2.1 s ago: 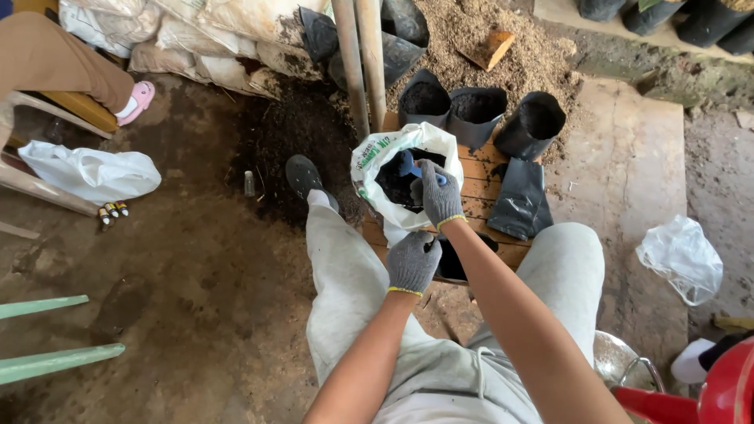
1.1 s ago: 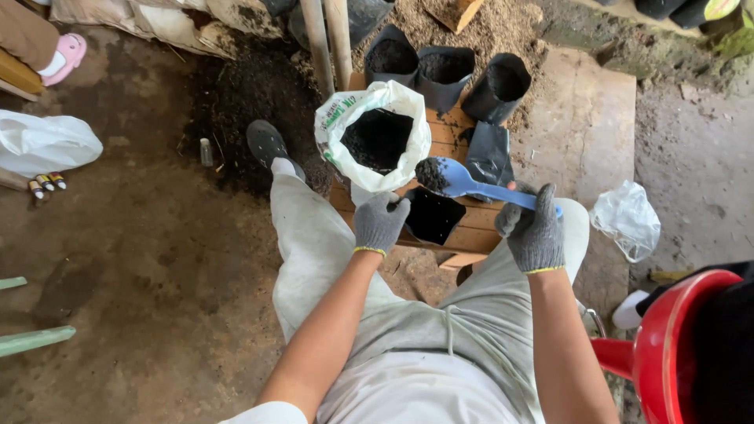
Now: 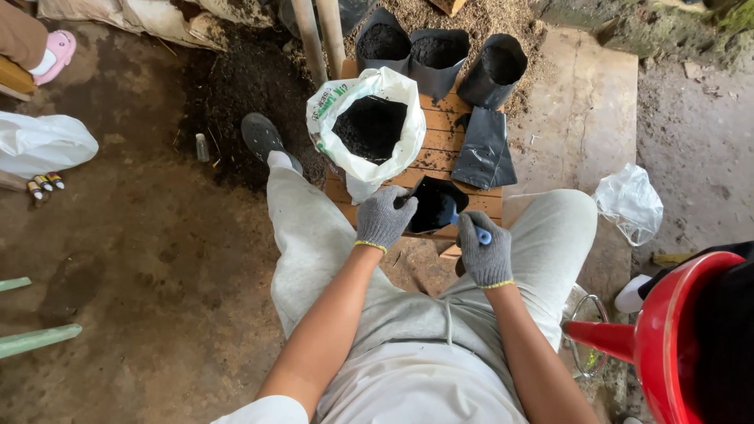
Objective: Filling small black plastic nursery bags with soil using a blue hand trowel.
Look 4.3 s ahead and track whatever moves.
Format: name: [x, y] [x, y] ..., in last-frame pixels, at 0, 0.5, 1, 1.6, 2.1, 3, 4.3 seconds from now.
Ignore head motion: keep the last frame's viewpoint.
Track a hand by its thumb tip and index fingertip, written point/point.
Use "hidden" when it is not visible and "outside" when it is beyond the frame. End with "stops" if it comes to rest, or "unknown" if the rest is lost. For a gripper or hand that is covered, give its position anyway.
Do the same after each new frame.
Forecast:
blue hand trowel: [462, 221] [459, 218] [464, 215] [459, 214] [463, 222] [456, 212] [404, 128]
left hand: [415, 197]/[407, 194] [416, 195]/[410, 197] [414, 195]/[407, 195] [410, 193]/[403, 194] [403, 191]/[397, 192] stops
right hand: [459, 214]/[456, 222] [449, 207]/[455, 209] [448, 202]/[456, 208] [440, 202]/[443, 204] [444, 208]/[445, 211] [467, 201]/[462, 206] [414, 106]/[403, 120]

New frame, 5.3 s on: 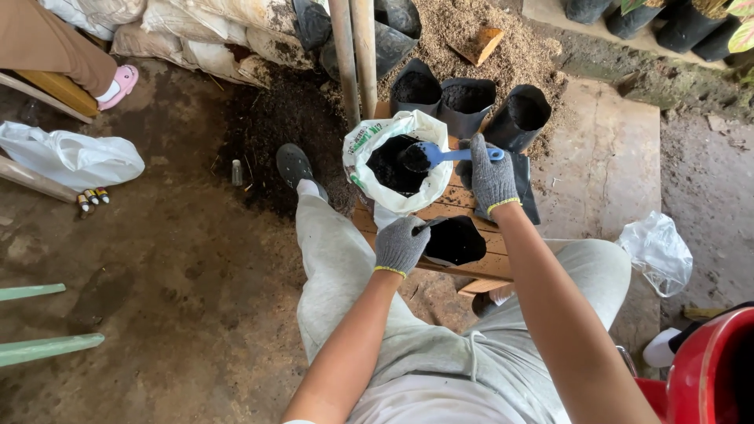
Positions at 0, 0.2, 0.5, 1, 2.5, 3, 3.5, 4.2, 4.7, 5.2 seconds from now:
blue hand trowel: [450, 155] [461, 155] [489, 204] [487, 257] [487, 252] [486, 248] [482, 248] [487, 254] [486, 256] [496, 199]
left hand: [434, 228]/[425, 230] [433, 227]/[425, 228] [434, 226]/[426, 227] [436, 225]/[427, 225] [435, 227]/[428, 227] [436, 228]/[428, 229] [436, 230]/[429, 230] [435, 228]/[430, 222] [435, 218]/[429, 214] [445, 231]/[434, 212]
right hand: [471, 134]/[456, 148] [490, 136]/[467, 146] [548, 189]/[508, 193] [481, 250]/[478, 246] [473, 238]/[483, 242] [471, 232]/[480, 241] [473, 232]/[480, 240] [480, 240]/[484, 243] [489, 239]/[485, 246] [520, 201]/[505, 193]

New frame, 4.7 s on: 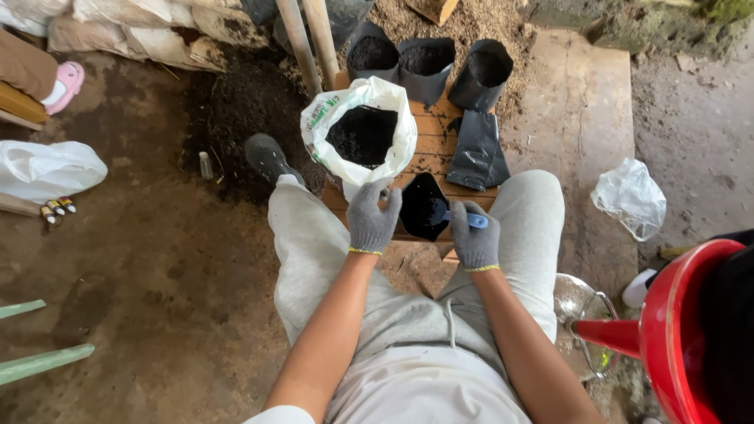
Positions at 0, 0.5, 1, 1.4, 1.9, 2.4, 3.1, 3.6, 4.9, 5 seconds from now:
blue hand trowel: [455, 218] [456, 158] [373, 140] [387, 136] [405, 131] [424, 136] [463, 209] [457, 225] [448, 222] [450, 221]
left hand: [400, 185]/[393, 181] [413, 198]/[401, 180] [405, 200]/[399, 185] [404, 201]/[398, 186] [399, 195]/[394, 190] stops
right hand: [455, 201]/[454, 208] [479, 157]/[465, 151] [367, 129]/[367, 142] [392, 116]/[390, 129] [420, 109]/[407, 120] [462, 118]/[435, 128] [486, 196]/[473, 201] [447, 220]/[446, 215] [435, 209]/[442, 215] [435, 208]/[442, 215]

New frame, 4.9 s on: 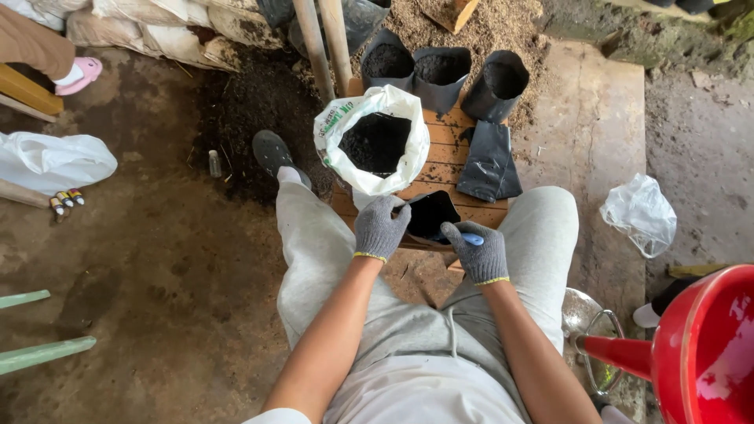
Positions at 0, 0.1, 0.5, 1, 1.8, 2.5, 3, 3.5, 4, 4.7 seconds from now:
blue hand trowel: [457, 238] [459, 237] [471, 231] [413, 157] [395, 152] [456, 168] [481, 221] [458, 239] [458, 243] [460, 232]
right hand: [444, 224]/[451, 230] [445, 224]/[451, 230] [491, 219]/[485, 234] [415, 163]/[414, 151] [389, 137]/[394, 144] [491, 152]/[476, 158] [518, 211]/[494, 214] [452, 234]/[448, 228] [448, 236]/[443, 223] [459, 220]/[455, 222]

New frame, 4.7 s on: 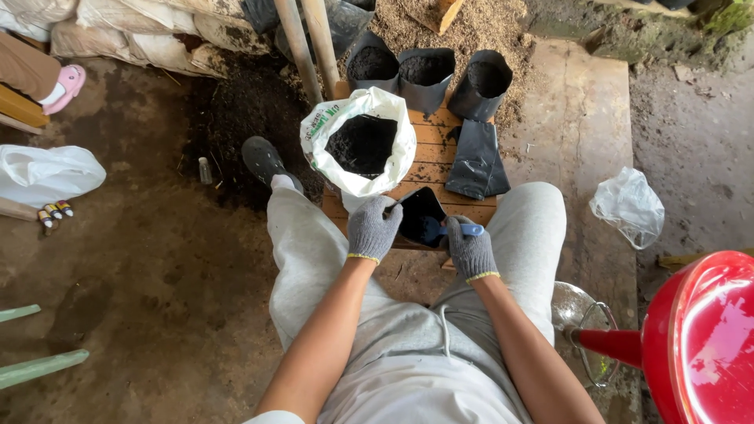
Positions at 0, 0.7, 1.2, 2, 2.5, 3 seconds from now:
blue hand trowel: [449, 230] [446, 215] [442, 224] [451, 232] [446, 233] [463, 220]
right hand: [447, 217]/[444, 220] [443, 206]/[439, 209] [437, 214]/[433, 216] [437, 218]/[442, 218] [438, 217]/[438, 224] [517, 208]/[489, 221]

